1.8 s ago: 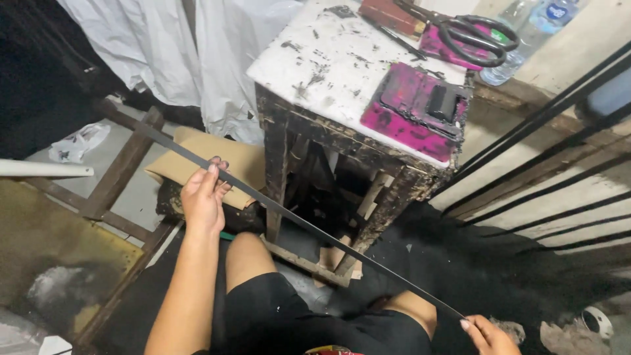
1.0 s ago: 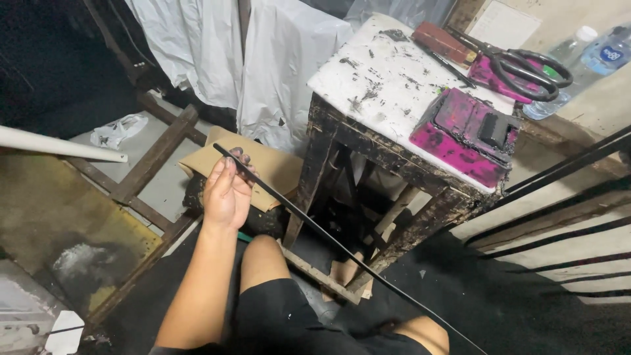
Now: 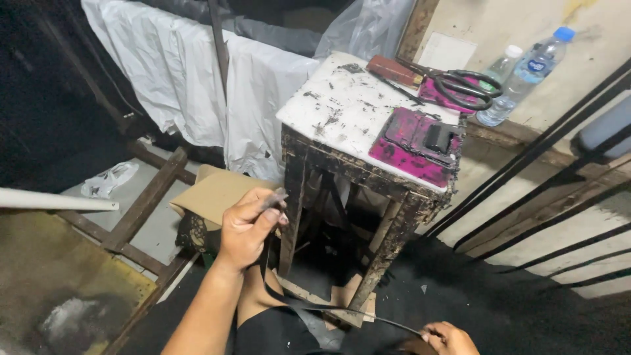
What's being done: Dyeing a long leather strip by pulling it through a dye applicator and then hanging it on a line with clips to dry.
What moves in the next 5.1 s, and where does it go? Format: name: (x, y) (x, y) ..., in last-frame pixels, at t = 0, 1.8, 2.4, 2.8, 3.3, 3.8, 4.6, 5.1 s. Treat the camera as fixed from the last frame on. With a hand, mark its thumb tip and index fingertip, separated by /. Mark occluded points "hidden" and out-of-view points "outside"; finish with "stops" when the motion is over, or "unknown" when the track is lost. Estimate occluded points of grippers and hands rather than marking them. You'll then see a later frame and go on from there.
long black leather strip: (306, 305) (314, 223) (361, 204) (389, 229) (418, 243) (424, 260) (372, 179) (323, 111)
left hand: (277, 212)/(284, 200) (327, 222)/(327, 237) (355, 214)/(357, 212) (384, 243)/(389, 234) unknown
right hand: (425, 334)/(425, 330) (389, 329)/(390, 327) (431, 239)/(427, 231) (435, 233)/(422, 217) (504, 244)/(490, 229) (464, 228)/(448, 217) (482, 168)/(466, 144) (507, 128)/(503, 111)

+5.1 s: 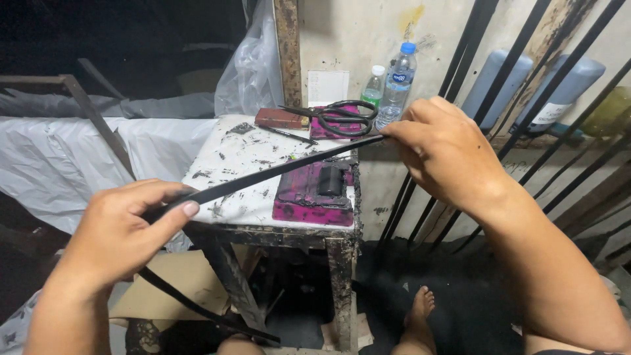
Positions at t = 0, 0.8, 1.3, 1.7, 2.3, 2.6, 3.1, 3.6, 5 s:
long black leather strip: (212, 193) (201, 147) (185, 146) (168, 141) (158, 146) (188, 169) (180, 174) (196, 171) (343, 181)
left hand: (192, 208)/(190, 194) (182, 157)/(181, 144) (164, 150)/(161, 140) (140, 151)/(143, 139) (129, 155)/(134, 148) (169, 183)/(173, 167) (302, 178)/(302, 167) (314, 180)/(315, 173) (315, 184)/(317, 176)
right hand: (388, 150)/(380, 136) (332, 172)/(335, 163) (336, 171)/(336, 157) (332, 169)/(324, 155) (334, 169)/(324, 161) (333, 169)/(323, 166) (334, 170)/(324, 168) (349, 173)/(345, 168) (468, 180)/(471, 177)

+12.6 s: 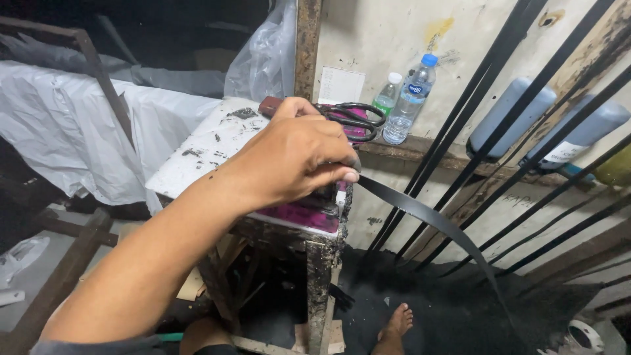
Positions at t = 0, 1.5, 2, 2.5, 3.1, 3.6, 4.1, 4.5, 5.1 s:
long black leather strip: (463, 242) (444, 270) outside outside (555, 354) outside hidden hidden hidden
left hand: (356, 184)/(354, 174) (349, 189)/(348, 182) (314, 169)/(312, 162) (377, 132)/(326, 175) outside unknown

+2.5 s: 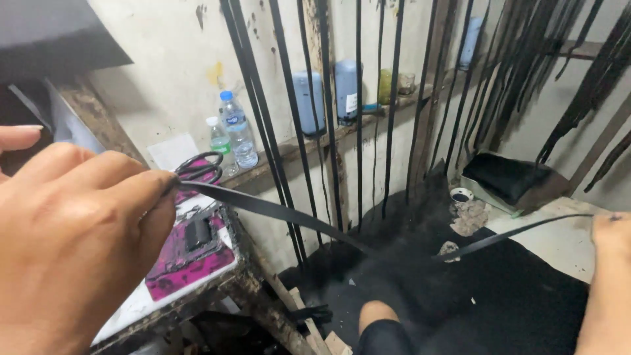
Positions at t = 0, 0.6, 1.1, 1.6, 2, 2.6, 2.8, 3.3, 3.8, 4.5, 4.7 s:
long black leather strip: (385, 256) (414, 217) (519, 153) outside outside outside outside outside outside hidden hidden
left hand: (163, 166)/(149, 215) (382, 37)/(361, 72) outside (620, 0)/(596, 14) outside outside outside outside unknown
right hand: (598, 216)/(607, 223) (528, 269)/(522, 273) (562, 205)/(554, 205) outside outside outside outside outside unknown

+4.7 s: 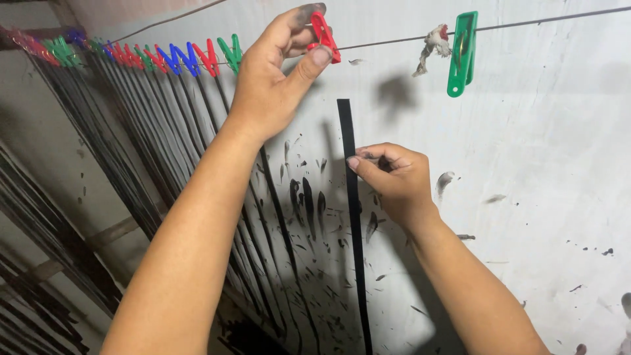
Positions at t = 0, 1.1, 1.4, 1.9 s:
long black leather strip: (356, 232) (346, 225) (346, 227) (341, 228)
red clothespin: (324, 38) (318, 53) stops
left hand: (325, 50)/(320, 11) (316, 36)/(320, 53) (316, 38)/(324, 50) (314, 40)/(324, 26)
right hand: (353, 161)/(357, 158) (333, 129)/(335, 126) (333, 129)/(336, 126) (333, 132)/(338, 113)

